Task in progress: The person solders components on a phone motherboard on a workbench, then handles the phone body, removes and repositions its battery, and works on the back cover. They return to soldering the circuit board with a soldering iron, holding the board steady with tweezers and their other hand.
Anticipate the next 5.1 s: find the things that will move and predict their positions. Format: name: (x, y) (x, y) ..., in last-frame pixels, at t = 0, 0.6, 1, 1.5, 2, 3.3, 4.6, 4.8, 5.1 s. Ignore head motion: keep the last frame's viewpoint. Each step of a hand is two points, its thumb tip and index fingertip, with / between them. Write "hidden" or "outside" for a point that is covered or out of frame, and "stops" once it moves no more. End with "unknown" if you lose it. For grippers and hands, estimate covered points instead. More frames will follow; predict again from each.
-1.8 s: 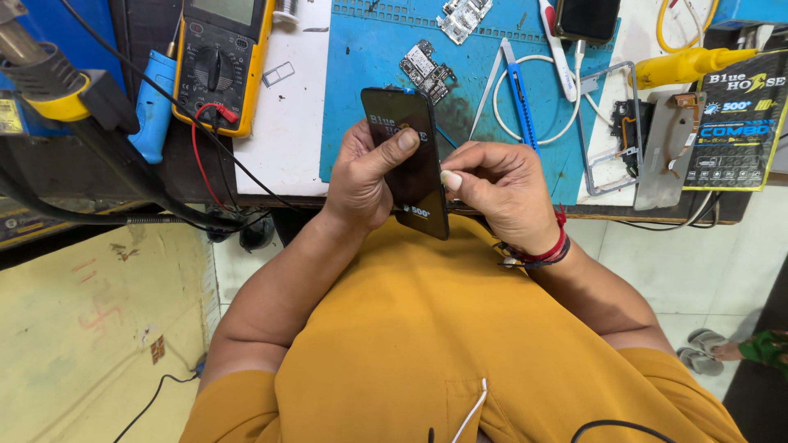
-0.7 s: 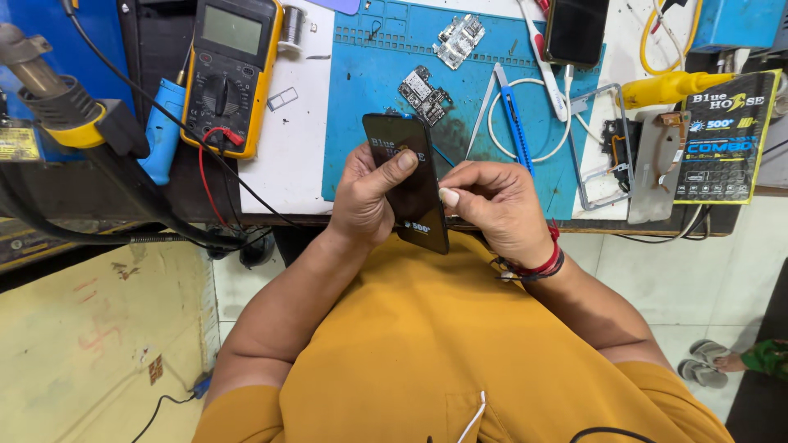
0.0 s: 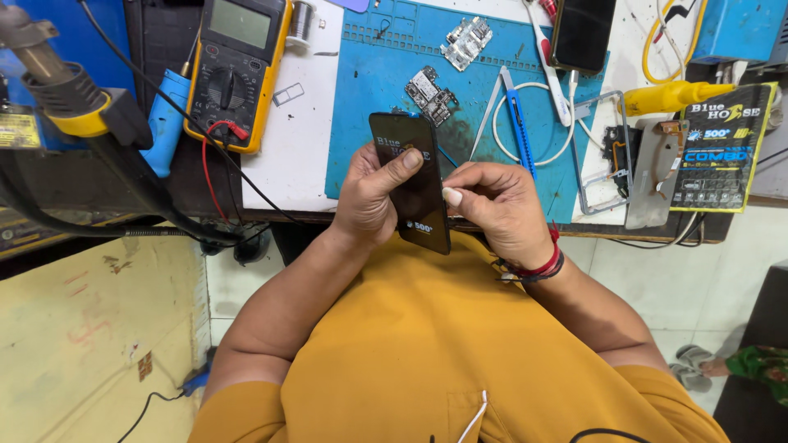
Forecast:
opened black smartphone: (410, 183) (440, 206) (446, 190) (449, 188) (450, 197) (424, 228) stops
left hand: (413, 154)/(416, 148) (438, 207)/(437, 189) (466, 240)/(471, 224) (461, 233)/(482, 235) (462, 240)/(483, 238) (413, 222)/(411, 209) stops
right hand: (453, 194)/(447, 191) (444, 200)/(448, 175) (476, 180)/(473, 172) (476, 188)/(477, 178) (478, 195)/(479, 185) (459, 232)/(446, 226) stops

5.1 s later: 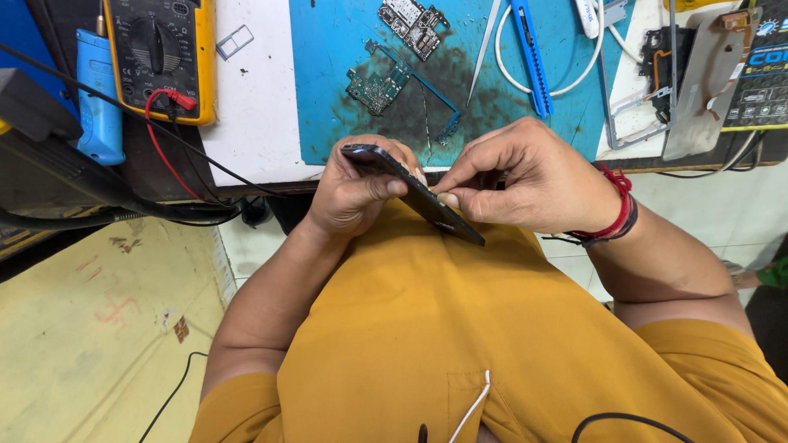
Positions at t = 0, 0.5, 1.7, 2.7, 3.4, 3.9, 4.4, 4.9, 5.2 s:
opened black smartphone: (415, 193) (418, 193) (419, 192) (418, 190) (422, 191) (421, 192) (420, 180) (450, 90) (421, 71)
left hand: (403, 189)/(400, 172) (404, 187)/(401, 173) (404, 183)/(404, 169) (406, 182)/(406, 168) (411, 182)/(411, 168) (410, 184)/(410, 169) (406, 158)/(408, 146) (443, 119)/(458, 115) (432, 113)/(444, 111)
right hand: (460, 198)/(445, 193) (460, 197)/(444, 192) (459, 197)/(445, 191) (460, 196)/(446, 191) (464, 196)/(450, 191) (463, 198)/(449, 193) (460, 179)/(448, 173) (495, 106)/(480, 96) (612, 6)/outside

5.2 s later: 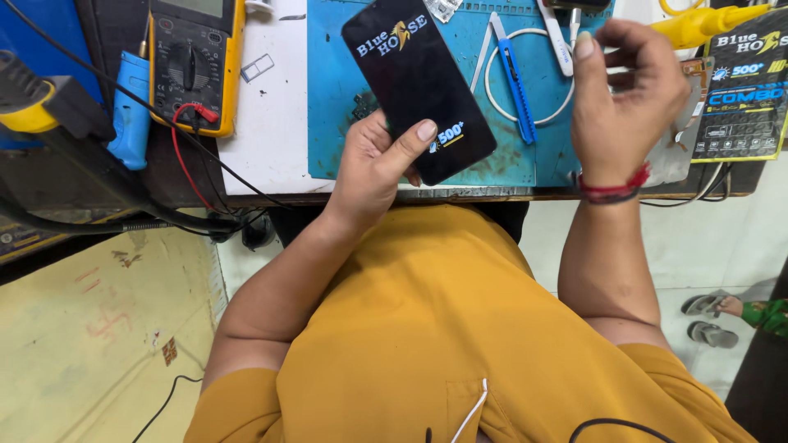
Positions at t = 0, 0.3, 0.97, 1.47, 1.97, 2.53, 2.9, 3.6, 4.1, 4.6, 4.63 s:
opened black smartphone: (419, 89) (419, 82) (402, 64) (381, 44) (373, 53) (419, 73) (570, 16) outside stops
blue utility knife: (515, 82) (515, 82) (515, 82) (515, 82) (515, 82) (515, 82) (477, 74) (464, 73) (459, 69) (471, 66) (474, 68)
white charging cable: (539, 122) (538, 122) (539, 118) (564, 9) (539, 17) (540, 20) (544, 138) (581, 92) stops
teal L-shaped phone motherboard: (382, 103) (382, 103) (382, 103) (382, 103) (382, 103) (382, 103) (382, 103) (382, 103) (388, 112) (396, 119) (397, 120)
left hand: (427, 124)/(438, 125) (400, 99)/(418, 110) (392, 82)/(406, 101) (399, 82)/(409, 82) (401, 99)/(407, 99) (448, 129)/(451, 119) (444, 144)/(439, 120) (390, 128)/(362, 78) (401, 139)/(375, 95) (394, 151)/(390, 82) (395, 151)/(391, 80)
right hand: (578, 44)/(594, 36) (571, 28)/(591, 33) (579, 13)/(583, 34) (489, 115)/(483, 86) (458, 132)/(472, 117) (488, 136)/(505, 68) outside (466, 52)/(498, 27) (454, 66)/(485, 27) (488, 70)/(482, 47) (489, 74)/(486, 44)

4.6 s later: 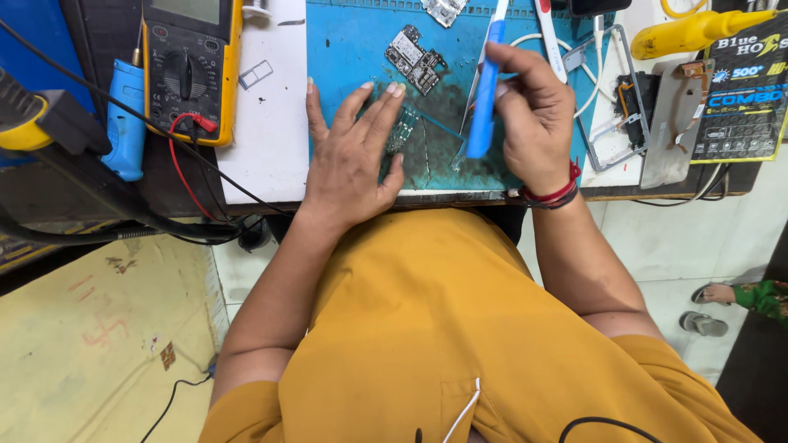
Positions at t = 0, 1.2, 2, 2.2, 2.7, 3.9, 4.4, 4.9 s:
blue utility knife: (486, 84) (474, 158) (504, 153) (509, 152) (524, 149) (536, 151) (541, 154) (543, 159)
left hand: (399, 159)/(396, 89) (420, 173)/(415, 170) (394, 151)/(365, 144) (402, 165)/(372, 86) (403, 159)/(373, 80) (404, 155)/(382, 87) stops
right hand: (495, 83)/(492, 53) (480, 168)/(510, 140) (466, 132)/(458, 116) (441, 136)/(436, 120) (419, 125)/(417, 114) (432, 130)/(429, 120) (435, 134)/(435, 124) (435, 138)/(437, 130)

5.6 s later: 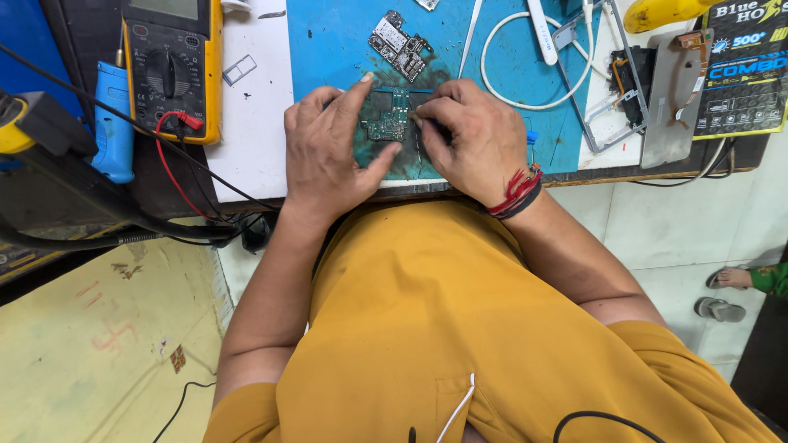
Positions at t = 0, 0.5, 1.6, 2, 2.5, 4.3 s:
blue utility knife: (532, 138) (530, 130) (524, 122) (490, 13) stops
teal L-shaped phone motherboard: (388, 122) (388, 121) (386, 121) (378, 107) stops
left hand: (395, 146)/(367, 76) (399, 143)/(366, 74) (396, 141)/(364, 74) (280, 78)/(220, 31) outside (372, 135)/(369, 128)
right hand: (420, 123)/(421, 114) (418, 121)/(418, 113) (422, 110)/(422, 103) (409, 106)/(405, 83) (425, 158)/(427, 144) unknown

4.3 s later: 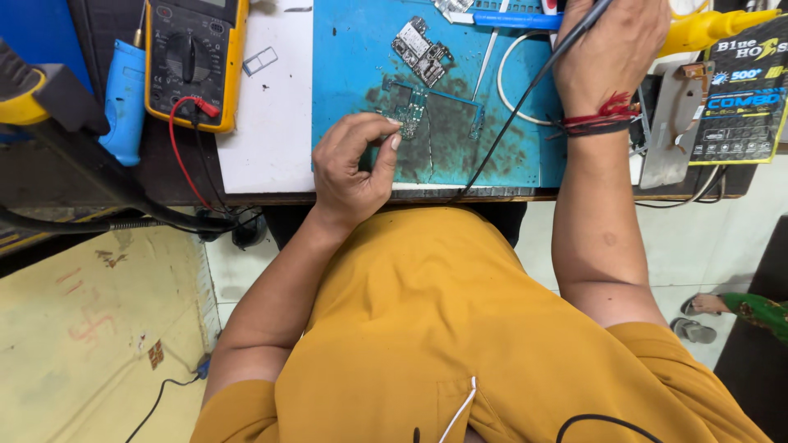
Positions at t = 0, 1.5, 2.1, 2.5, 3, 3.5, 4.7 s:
opened black smartphone: hidden (422, 100) (448, 125) (457, 126) (465, 130) (461, 116) (469, 119)
white charging cable: (529, 118) (475, 198) (474, 214) (474, 219) (475, 222) (482, 219) (482, 216)
black soldering iron: hidden (540, 48) (492, 72) (511, 72) (508, 64) (551, 63) (544, 74)
left hand: (394, 136)/(393, 128) (439, 126)/(458, 105) (455, 149)/(465, 125) (463, 150)/(472, 131) (469, 152)/(482, 130) (468, 141)/(480, 114) (475, 150)/(483, 131)

